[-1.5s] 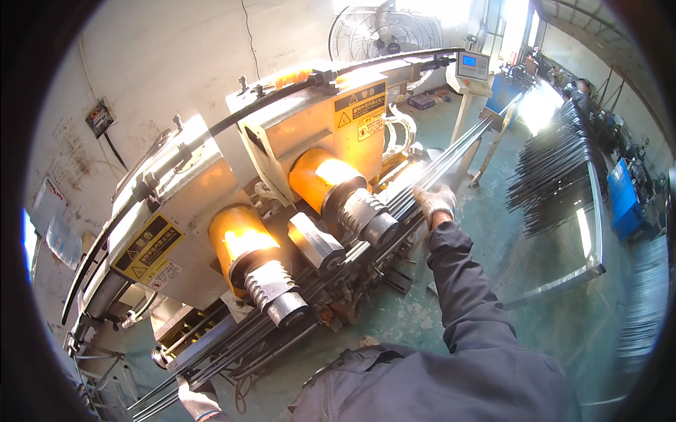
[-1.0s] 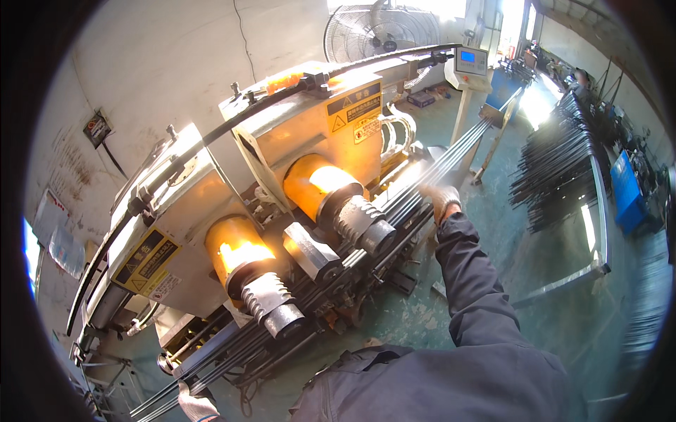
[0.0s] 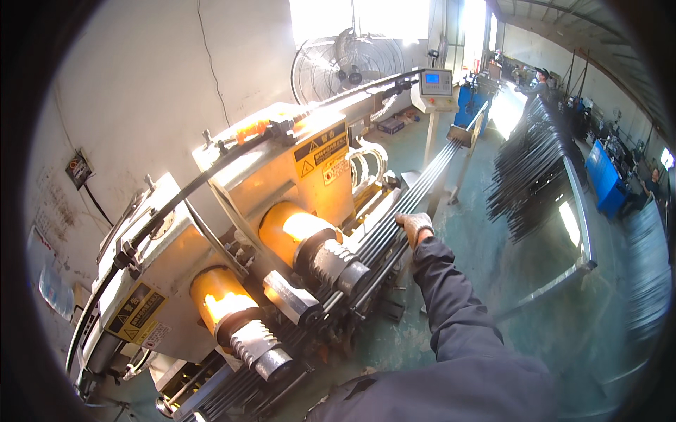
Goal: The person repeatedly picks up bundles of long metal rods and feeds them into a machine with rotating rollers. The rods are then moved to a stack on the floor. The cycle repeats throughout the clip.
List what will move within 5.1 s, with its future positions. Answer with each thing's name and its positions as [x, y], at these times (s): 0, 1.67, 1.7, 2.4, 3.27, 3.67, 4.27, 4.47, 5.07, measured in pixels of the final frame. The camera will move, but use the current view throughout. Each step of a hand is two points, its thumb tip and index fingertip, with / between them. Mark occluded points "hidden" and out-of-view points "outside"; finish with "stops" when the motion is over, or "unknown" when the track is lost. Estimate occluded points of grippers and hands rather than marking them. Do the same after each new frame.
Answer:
bundle of long dark metal rods: [315, 308] [290, 343] [301, 340] [309, 320] [309, 320] [309, 320] [313, 323] [319, 330] [317, 332]
right hand: [396, 213]/[400, 222] [397, 365]/[405, 368] [406, 366]/[414, 369] [390, 351]/[397, 355] [423, 338]/[429, 335] [400, 231]/[405, 219] [369, 192]/[379, 165] [378, 146]/[387, 120] [314, 42]/[305, 58]

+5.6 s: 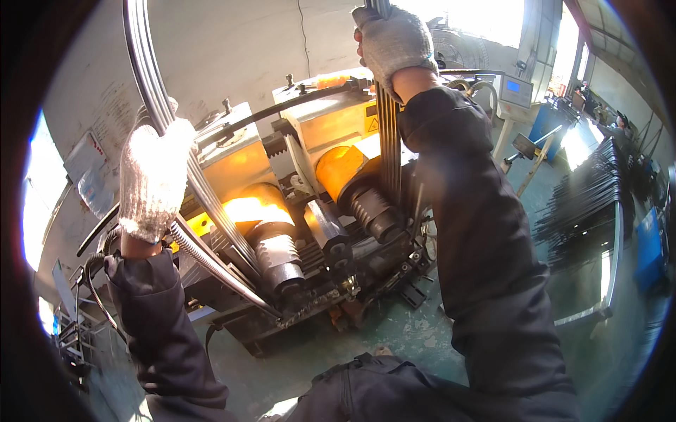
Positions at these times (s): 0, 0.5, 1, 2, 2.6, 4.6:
left hand: [184, 123]/[178, 139] [186, 116]/[181, 138] [185, 118]/[183, 121] [171, 181]/[170, 161] [169, 176]/[169, 155] outside
right hand: [364, 32]/[360, 30] [362, 35]/[358, 30] [363, 33]/[359, 31] [354, 241]/[352, 236] [346, 235]/[342, 235] unknown

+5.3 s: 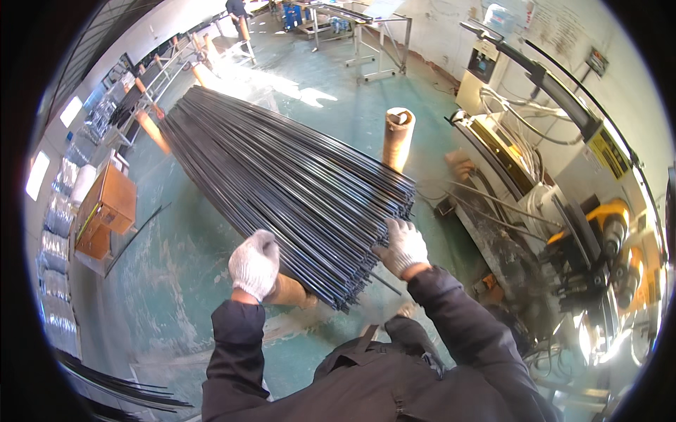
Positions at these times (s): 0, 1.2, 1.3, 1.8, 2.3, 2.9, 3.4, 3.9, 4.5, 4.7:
bundle of long dark metal rods: hidden hidden hidden [279, 146] [303, 182] [358, 225] [538, 283] [595, 266] [593, 258] [593, 260]
left hand: [269, 245]/[268, 240] [270, 253]/[264, 246] [270, 253]/[263, 246] [270, 253]/[263, 247] [272, 241]/[267, 236] [364, 213]/[379, 222] [534, 181]/[534, 181] [575, 153]/[575, 154] [537, 135]/[536, 141] [538, 141]/[537, 150]
right hand: [377, 250]/[390, 221] [360, 214]/[366, 200] [360, 213]/[367, 199] [350, 191]/[352, 205] [434, 277]/[444, 275] [531, 359]/[536, 363] [572, 394]/[574, 393] [596, 342]/[595, 339] [607, 296]/[604, 297] [610, 293]/[606, 292]

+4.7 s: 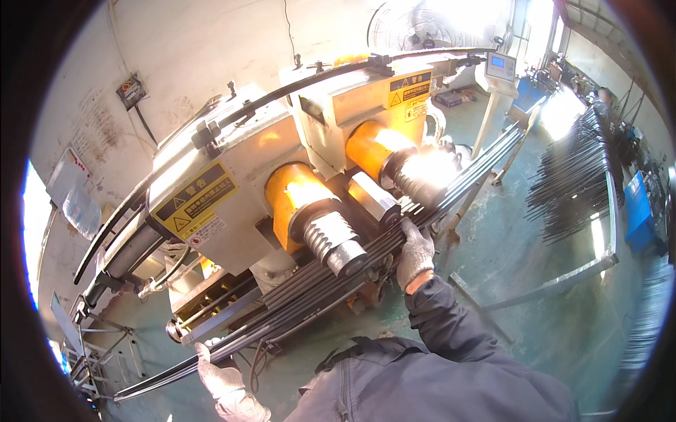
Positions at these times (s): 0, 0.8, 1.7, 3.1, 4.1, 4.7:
bundle of long dark metal rods: [357, 268] [365, 245] [366, 244] [352, 249] [375, 230] [375, 230]
left hand: [194, 343]/[205, 342] [192, 339]/[205, 328] [220, 323]/[232, 314] [134, 383]/[137, 376] [221, 384]/[227, 374] [287, 374]/[287, 374]
right hand: [410, 215]/[403, 213] [384, 237]/[384, 229] [408, 261]/[404, 266] [439, 328]/[439, 325] [419, 311]/[423, 316] [430, 320]/[434, 321]

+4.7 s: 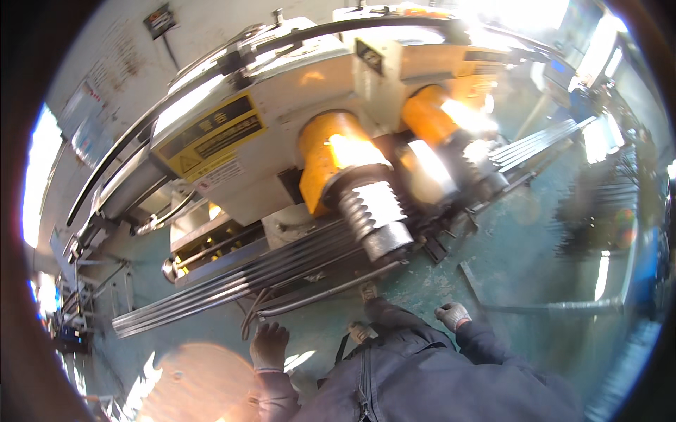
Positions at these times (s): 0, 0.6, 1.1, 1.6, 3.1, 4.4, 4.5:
bundle of long dark metal rods: [414, 206] [414, 206] [412, 211] [426, 216] stops
left hand: [281, 338]/[280, 338] [217, 312]/[217, 312] [123, 277]/[136, 257] [102, 160]/[105, 142] outside outside [236, 3]/outside
right hand: [437, 310]/[440, 312] [432, 255]/[432, 245] [442, 205]/[434, 197] [434, 178]/[424, 172] [426, 171]/[418, 166] [415, 189]/[414, 183] [416, 188]/[412, 185]

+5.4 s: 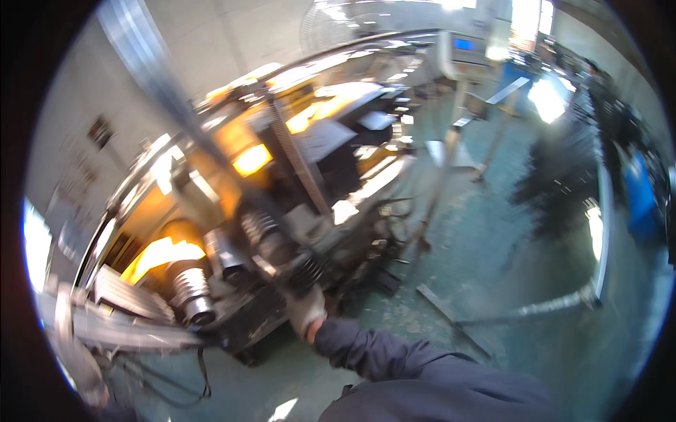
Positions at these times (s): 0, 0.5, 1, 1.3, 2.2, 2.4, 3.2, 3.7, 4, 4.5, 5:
bundle of long dark metal rods: [259, 320] [577, 334] [591, 227] hidden hidden hidden hidden hidden hidden hidden hidden
left hand: [66, 306]/[64, 295] [287, 398]/[291, 387] [411, 380]/[411, 370] [434, 403]/[427, 396] unknown
right hand: [285, 289]/[282, 277] [568, 338]/[573, 327] [605, 235]/[605, 233] [568, 233]/[569, 232] outside outside outside outside outside outside outside

